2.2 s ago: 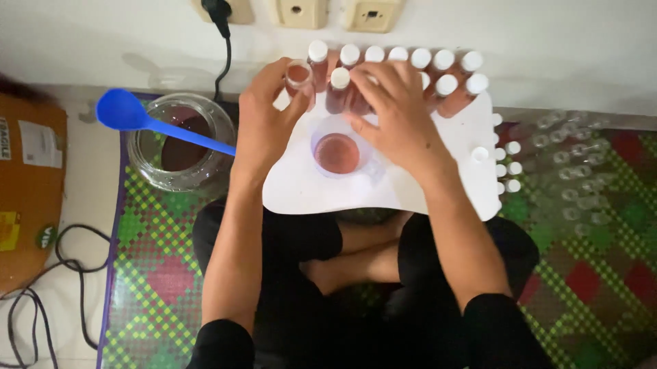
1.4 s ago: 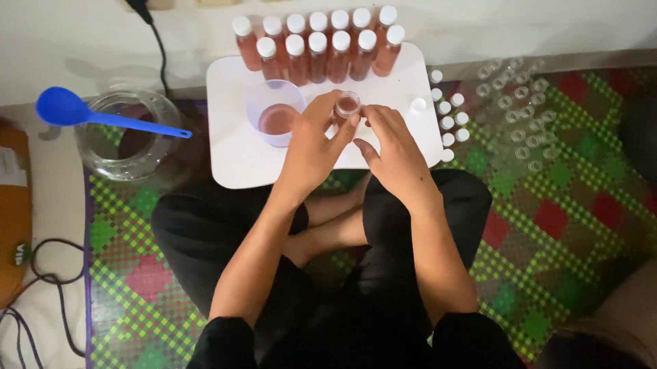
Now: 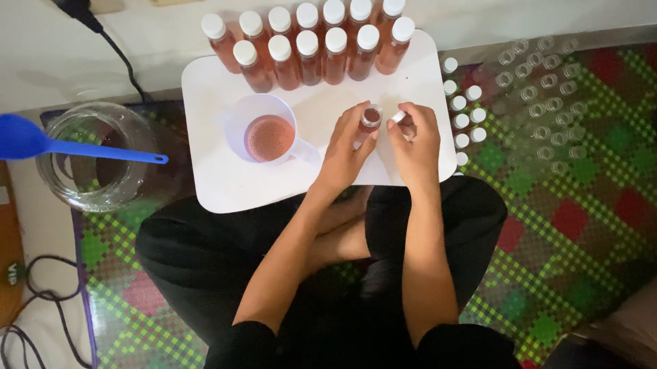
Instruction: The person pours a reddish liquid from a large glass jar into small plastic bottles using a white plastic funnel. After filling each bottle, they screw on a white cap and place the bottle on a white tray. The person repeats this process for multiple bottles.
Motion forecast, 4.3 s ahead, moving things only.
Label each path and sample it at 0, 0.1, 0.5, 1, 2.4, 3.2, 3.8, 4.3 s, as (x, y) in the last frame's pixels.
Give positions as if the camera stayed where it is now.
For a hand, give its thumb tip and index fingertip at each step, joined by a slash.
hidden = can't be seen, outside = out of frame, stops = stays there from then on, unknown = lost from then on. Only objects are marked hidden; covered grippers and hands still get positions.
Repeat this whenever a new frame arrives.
small bottle of reddish liquid: (369, 121) (367, 122) (368, 125) (365, 129) (365, 127) (367, 128) (356, 144) (202, 143)
white bottle cap: (398, 117) (394, 115) (375, 118) (369, 121) (369, 119) (368, 119) (359, 132) (195, 117)
left hand: (378, 134)/(369, 103) (376, 135)/(367, 104) (377, 139)/(369, 105) (375, 137)/(368, 103) (375, 138)/(367, 105) (376, 139)/(368, 107) (373, 161)/(361, 123) (238, 135)/(200, 94)
right hand: (390, 124)/(400, 108) (389, 122)/(402, 113) (376, 127)/(372, 112) (370, 128)/(367, 115) (367, 130)/(372, 120) (360, 126)/(375, 122) (349, 135)/(359, 118) (211, 129)/(182, 95)

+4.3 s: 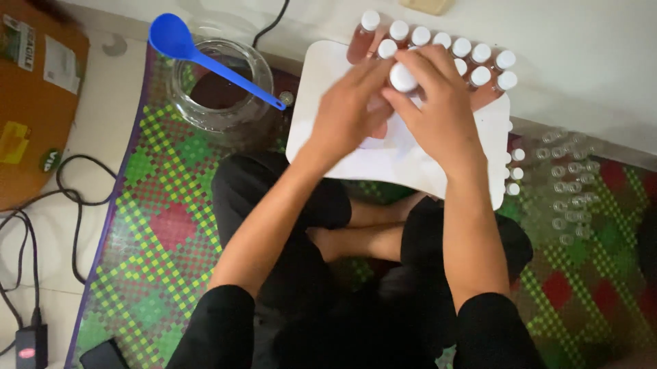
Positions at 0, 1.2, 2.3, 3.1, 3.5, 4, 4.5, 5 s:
small bottle of reddish liquid: (388, 100) (354, 60) (382, 38) stops
white bottle cap: (403, 77) (364, 43) (390, 18) stops
empty clear plastic bottle: (556, 223) (556, 223) (556, 223) (556, 223) (575, 257) (618, 251) (576, 187) (478, 126)
left hand: (391, 108)/(395, 61) (339, 56)/(365, 37) (482, 92)/(512, 74) (592, 245)/(613, 245) (567, 260)/(579, 259) (590, 242)/(640, 237) (569, 198)/(609, 173) (467, 147)/(485, 111)
right hand: (387, 93)/(394, 56) (358, 47)/(364, 35) (489, 103)/(510, 64) (601, 257)/(631, 246) (574, 254)/(583, 256) (616, 251)/(634, 245) (570, 196)/(615, 182) (471, 139)/(496, 118)

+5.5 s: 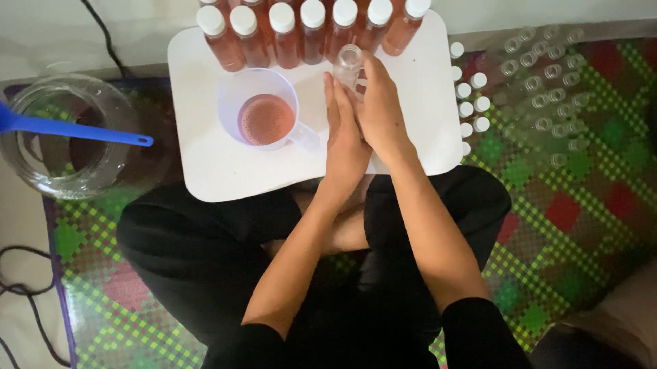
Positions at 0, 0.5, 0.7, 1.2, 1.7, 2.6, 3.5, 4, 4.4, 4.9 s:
empty clear plastic bottle: (540, 125) (540, 125) (540, 125) (540, 125) (588, 136) (405, 86) (381, 71) stops
empty clear plastic bottle: hidden hidden hidden hidden hidden hidden (578, 110) (578, 110) (598, 114) (609, 108)
left hand: (375, 125)/(339, 80) (421, 138)/(434, 102) (487, 124)/(509, 94) (546, 140)/(575, 127) (552, 141)/(592, 115) (395, 126)/(384, 83) (472, 134)/(489, 91) (561, 126)/(584, 106) (548, 129)/(569, 115) (549, 120)/(588, 87)
right hand: (340, 89)/(352, 55) (417, 121)/(432, 77) (485, 118)/(504, 86) (557, 144)/(574, 129) (565, 145)/(581, 134) (398, 98)/(419, 72) (492, 104)/(513, 72) (571, 126)/(589, 102) (572, 117)/(585, 113) (568, 120)/(622, 96)

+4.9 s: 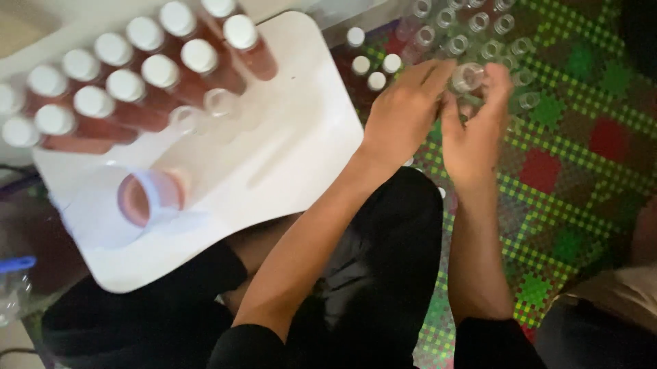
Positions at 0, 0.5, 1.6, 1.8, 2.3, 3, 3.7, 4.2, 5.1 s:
empty clear plastic bottle: (467, 86) (298, 99) (252, 97) stops
empty clear plastic bottle: hidden hidden (428, 49) (428, 49) (458, 52) (356, 131) (184, 163) (171, 138) (139, 157)
left hand: (431, 103)/(450, 63) (307, 143)/(288, 104) (379, 119)/(384, 93) (423, 85)/(434, 64) (430, 79)/(447, 54) (354, 148)/(346, 106) (240, 207)/(193, 183) (241, 217)/(194, 185) (358, 155)/(360, 125)
right hand: (447, 99)/(485, 65) (304, 112)/(307, 81) (409, 106)/(414, 66) (444, 97)/(446, 59) (442, 72)/(442, 51) (349, 141)/(373, 112) (209, 173)/(222, 144) (197, 152)/(225, 135) (359, 138)/(361, 115)

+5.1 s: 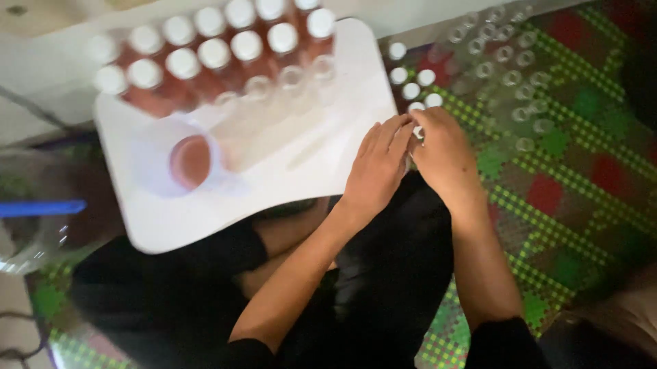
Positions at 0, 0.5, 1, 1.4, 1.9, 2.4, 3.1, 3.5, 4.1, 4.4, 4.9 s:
empty clear plastic bottle: (481, 73) (481, 73) (507, 76) (475, 97) (292, 134) (289, 147) stops
white bottle cap: (456, 213) (456, 213) (456, 213) (456, 213) (456, 213) (456, 213) (456, 213) (454, 212) (368, 143) (362, 152) (362, 152)
left hand: (403, 149)/(413, 121) (467, 87)/(480, 70) (480, 88)/(485, 78) (451, 125)/(460, 85) (303, 156)/(279, 119) (311, 184)/(295, 157) (404, 166)/(410, 160) (398, 165)/(402, 159) (350, 159)/(350, 138) (359, 166)/(364, 142) (371, 181)/(378, 153)
right hand: (407, 134)/(411, 114) (488, 95)/(500, 67) (492, 92)/(502, 78) (459, 111)/(509, 77) (292, 145)/(307, 120) (304, 145)/(317, 115) (450, 227)/(459, 215) (448, 219)/(459, 209) (364, 151)/(368, 130) (374, 159)/(378, 128) (438, 213)/(441, 191)

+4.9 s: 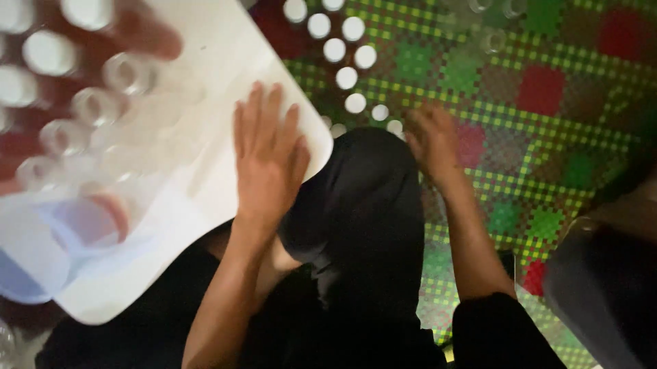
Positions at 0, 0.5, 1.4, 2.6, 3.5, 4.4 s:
white bottle cap: hidden (416, 133) (278, 89) (253, 92) stops
white bottle cap: hidden (421, 177) hidden hidden hidden (378, 124)
left hand: (303, 140)/(296, 104) (304, 136)/(297, 101) (285, 143)/(272, 108) (278, 148)/(268, 119) (274, 140)/(262, 111) (277, 140)/(253, 112)
right hand: (410, 140)/(407, 114) (417, 141)/(413, 121) (304, 73)/(303, 66) (409, 135)/(412, 137) (400, 145)/(403, 138) (368, 136)/(371, 99)

